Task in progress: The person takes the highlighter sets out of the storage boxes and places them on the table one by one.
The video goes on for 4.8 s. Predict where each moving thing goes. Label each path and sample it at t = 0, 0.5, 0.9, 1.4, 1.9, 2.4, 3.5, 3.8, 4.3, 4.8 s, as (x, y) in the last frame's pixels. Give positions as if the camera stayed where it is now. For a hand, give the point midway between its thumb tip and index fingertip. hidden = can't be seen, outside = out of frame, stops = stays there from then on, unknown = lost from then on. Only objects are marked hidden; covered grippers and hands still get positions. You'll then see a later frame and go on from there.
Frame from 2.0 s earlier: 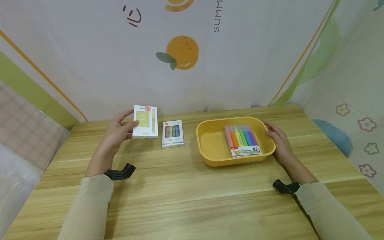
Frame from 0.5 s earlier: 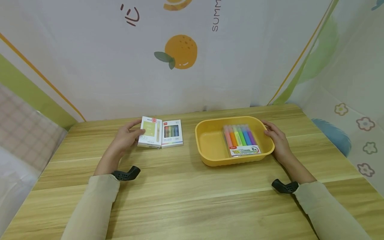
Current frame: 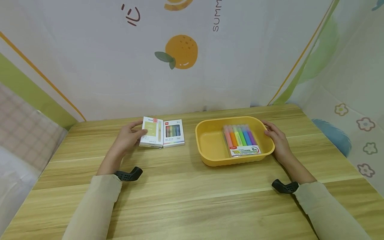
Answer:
left hand: (142, 125) (143, 128) (143, 128) (143, 128) (144, 129) (144, 130) (139, 118) (141, 111) (157, 99) (169, 91)

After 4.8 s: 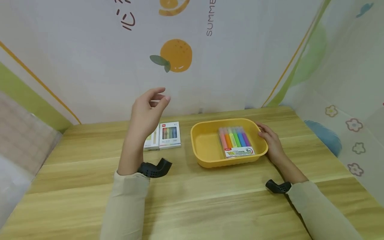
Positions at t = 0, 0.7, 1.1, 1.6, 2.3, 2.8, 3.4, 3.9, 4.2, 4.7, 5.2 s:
left hand: (164, 94) (178, 100) (185, 105) (192, 110) (198, 117) (201, 122) (202, 124) (202, 125) (202, 125) (202, 120) (217, 123)

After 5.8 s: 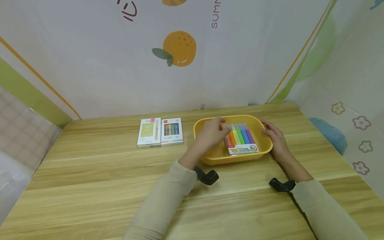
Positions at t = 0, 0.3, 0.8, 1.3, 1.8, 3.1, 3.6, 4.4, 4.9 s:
left hand: (225, 125) (224, 126) (224, 130) (226, 135) (226, 131) (229, 127) (229, 125) (231, 127) (230, 129)

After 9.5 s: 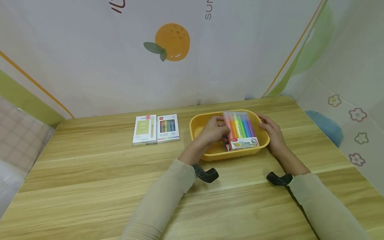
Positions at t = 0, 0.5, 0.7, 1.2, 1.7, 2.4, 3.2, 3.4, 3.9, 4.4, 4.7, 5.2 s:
clear pack of rainbow highlighters: (240, 130) (240, 130) (240, 130) (240, 130) (240, 130) (239, 124) (226, 111) (222, 109) (206, 103) (188, 100) (174, 100) (158, 98)
left hand: (225, 124) (226, 124) (225, 124) (226, 124) (226, 123) (224, 119) (208, 107) (205, 105) (188, 99) (166, 98) (152, 99) (141, 97)

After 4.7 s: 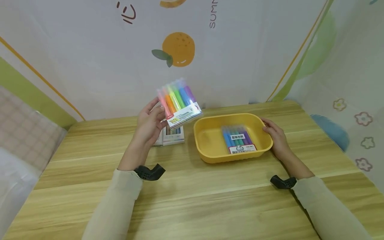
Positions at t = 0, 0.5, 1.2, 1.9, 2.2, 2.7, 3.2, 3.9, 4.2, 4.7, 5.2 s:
clear pack of rainbow highlighters: (179, 103) (164, 101) (155, 101) (138, 102) (135, 104) (127, 108) (124, 114) (123, 119) (124, 124) (126, 128) (127, 131)
left hand: (158, 102) (148, 100) (139, 100) (120, 97) (115, 97) (106, 101) (104, 107) (105, 113) (107, 115) (110, 119) (111, 122)

